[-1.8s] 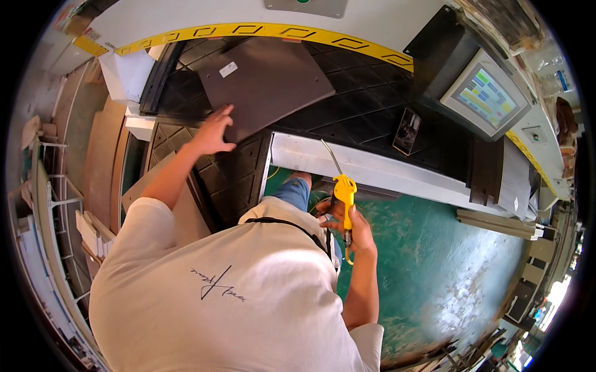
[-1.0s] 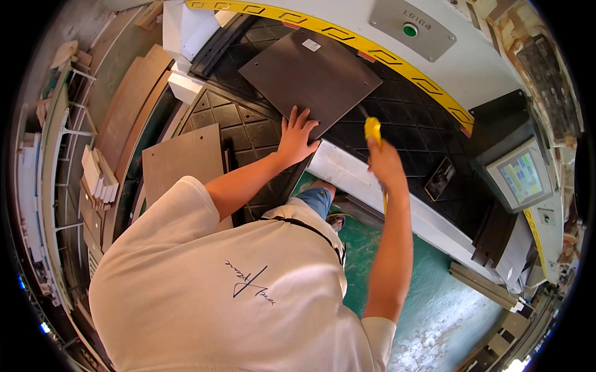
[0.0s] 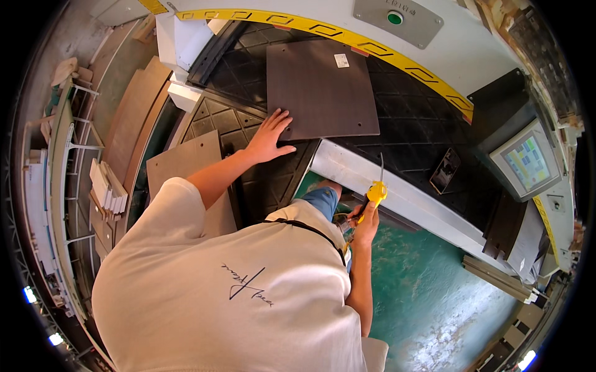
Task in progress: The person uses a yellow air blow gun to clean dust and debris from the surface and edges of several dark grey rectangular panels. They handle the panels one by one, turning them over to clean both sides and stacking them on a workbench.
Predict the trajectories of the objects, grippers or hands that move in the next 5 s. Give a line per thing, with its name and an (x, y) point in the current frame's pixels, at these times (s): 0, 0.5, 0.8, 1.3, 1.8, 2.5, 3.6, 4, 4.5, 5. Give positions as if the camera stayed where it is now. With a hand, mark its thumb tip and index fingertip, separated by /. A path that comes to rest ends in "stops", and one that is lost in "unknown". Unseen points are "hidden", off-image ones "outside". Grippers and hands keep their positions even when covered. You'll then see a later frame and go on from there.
yellow air blow gun: (376, 193) (326, 194) (326, 191) (374, 190) (343, 192) (366, 189) (395, 80) (374, 109) (335, 165) (367, 211)
dark grey panel with white label: (321, 89) (319, 89) (319, 89) (320, 88) (320, 84) (310, 71) stops
right hand: (362, 199)/(348, 208) (334, 201)/(327, 215) (331, 198)/(325, 211) (369, 196)/(356, 204) (337, 207)/(331, 198) (358, 206)/(352, 190) (362, 112)/(370, 79) (346, 146)/(349, 109) (334, 177)/(336, 174) (352, 227)/(349, 217)

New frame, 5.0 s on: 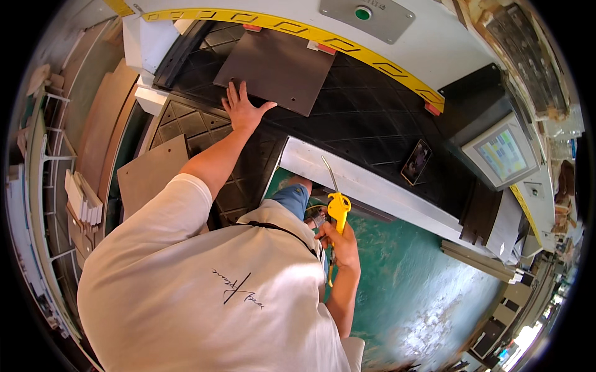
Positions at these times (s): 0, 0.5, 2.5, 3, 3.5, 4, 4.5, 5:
yellow air blow gun: (339, 207) (348, 203) (334, 213) (333, 214) (334, 214) (383, 228) (354, 267) (398, 251)
right hand: (324, 225)/(321, 214) (344, 217)/(333, 201) (343, 223)/(326, 218) (342, 225)/(324, 228) (344, 224)/(328, 230) (375, 241)/(360, 237) (365, 275)/(353, 270) (387, 265)/(374, 260)

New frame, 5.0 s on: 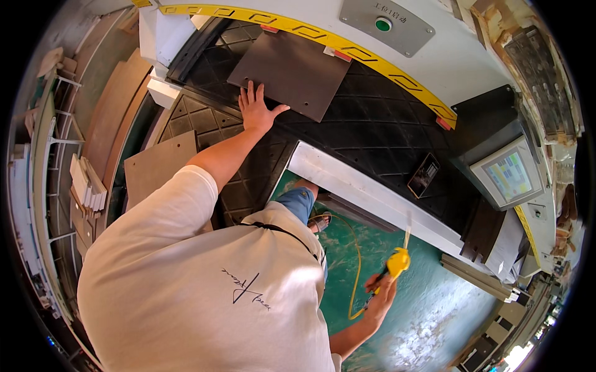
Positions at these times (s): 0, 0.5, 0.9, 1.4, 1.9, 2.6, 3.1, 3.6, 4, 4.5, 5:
yellow air blow gun: (398, 263) (353, 257) (383, 247) (353, 252) (353, 220) (315, 137) (331, 142) (324, 152) (315, 157) (329, 179) (368, 237)
dark grey panel with white label: (291, 73) (292, 73) (291, 73) (292, 73) (307, 108) (312, 133) stops
left hand: (288, 105)/(262, 82) (288, 105)/(262, 82) (287, 105)/(261, 82) (288, 106)/(276, 85) (306, 180)/(313, 159) (253, 98)/(258, 85) (256, 99)/(265, 85) (256, 97)/(261, 83) stops
right hand: (386, 276)/(373, 270) (364, 267)/(351, 256) (377, 259)/(365, 249) (357, 263)/(345, 253) (352, 234)/(344, 233) (321, 147)/(324, 160) (326, 152)/(324, 168) (322, 163)/(320, 176) (315, 169)/(315, 185) (333, 192)/(330, 203) (360, 254)/(364, 251)

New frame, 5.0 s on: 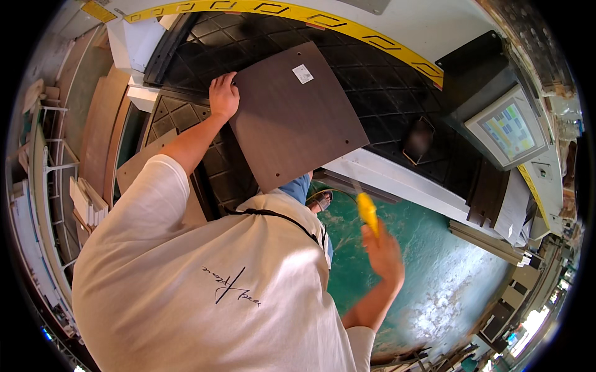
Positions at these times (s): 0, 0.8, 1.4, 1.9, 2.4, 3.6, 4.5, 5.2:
yellow air blow gun: (367, 210) (315, 187) (311, 169) (373, 228) (380, 282) (456, 330) (507, 249) (486, 257)
dark grey panel with white label: (295, 113) (295, 114) (300, 114) (332, 151) (398, 216) (494, 287) (517, 228) (525, 225)
left hand: (232, 84)/(235, 71) (232, 83)/(233, 71) (243, 84)/(237, 77) (274, 115)/(260, 116) (336, 173)/(320, 170) (489, 255)/(480, 256) (500, 229)/(494, 227) (459, 257)/(453, 257)
right hand: (360, 229)/(365, 226) (308, 191)/(311, 186) (302, 179)/(305, 174) (353, 235)/(356, 226) (366, 284)/(372, 277) (456, 323)/(454, 324) (502, 248)/(502, 245) (473, 250)/(471, 245)

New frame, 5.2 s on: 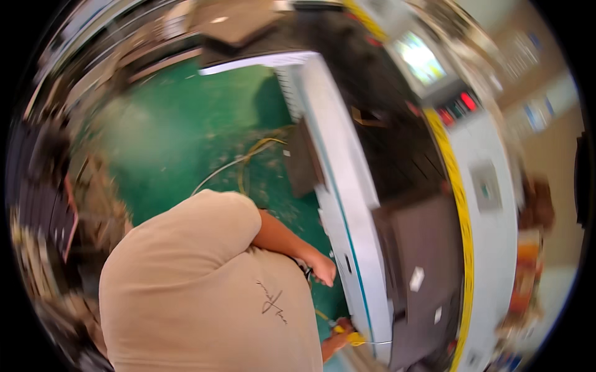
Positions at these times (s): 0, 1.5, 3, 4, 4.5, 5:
yellow air blow gun: (355, 339) (246, 52) (291, 77) (282, 34) (340, 51) (327, 25)
dark grey panel with white label: (235, 19) (226, 22) (307, 34) (309, 41) (308, 35) (307, 33)
left hand: (327, 279)/(320, 277) (203, 40)/(207, 43) (282, 41)/(286, 49) (274, 34)/(276, 29) (279, 35)/(279, 30) (279, 35)/(279, 29)
right hand: (345, 314)/(347, 311) (247, 52)/(241, 60) (288, 75)/(285, 80) (279, 32)/(285, 41) (336, 49)/(333, 56) (321, 25)/(320, 31)

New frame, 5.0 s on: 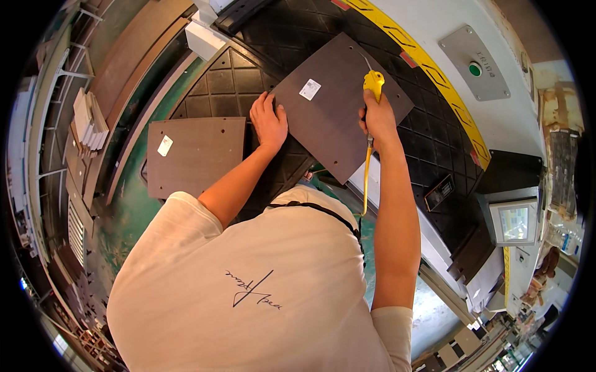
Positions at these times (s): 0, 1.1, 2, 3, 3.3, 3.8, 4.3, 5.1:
yellow air blow gun: (373, 84) (387, 200) (263, 142) (272, 123) (269, 127) (267, 129) (269, 124) (269, 113)
dark grey panel with white label: (341, 105) (344, 108) (362, 128) (325, 96) (322, 93) (322, 89) (323, 92) (330, 104)
left hand: (281, 106)/(272, 94) (282, 106)/(270, 93) (300, 153)/(305, 151) (289, 130)/(287, 139) (288, 130)/(286, 142) (287, 131)/(285, 143) (287, 129)/(288, 138) (289, 121)/(286, 134)
right hand: (366, 90)/(363, 97) (399, 203)/(395, 207) (417, 143)/(422, 130) (335, 81)/(335, 76) (308, 82)/(306, 79) (337, 56)/(338, 56) (349, 51)/(351, 51) (369, 194)/(364, 191)

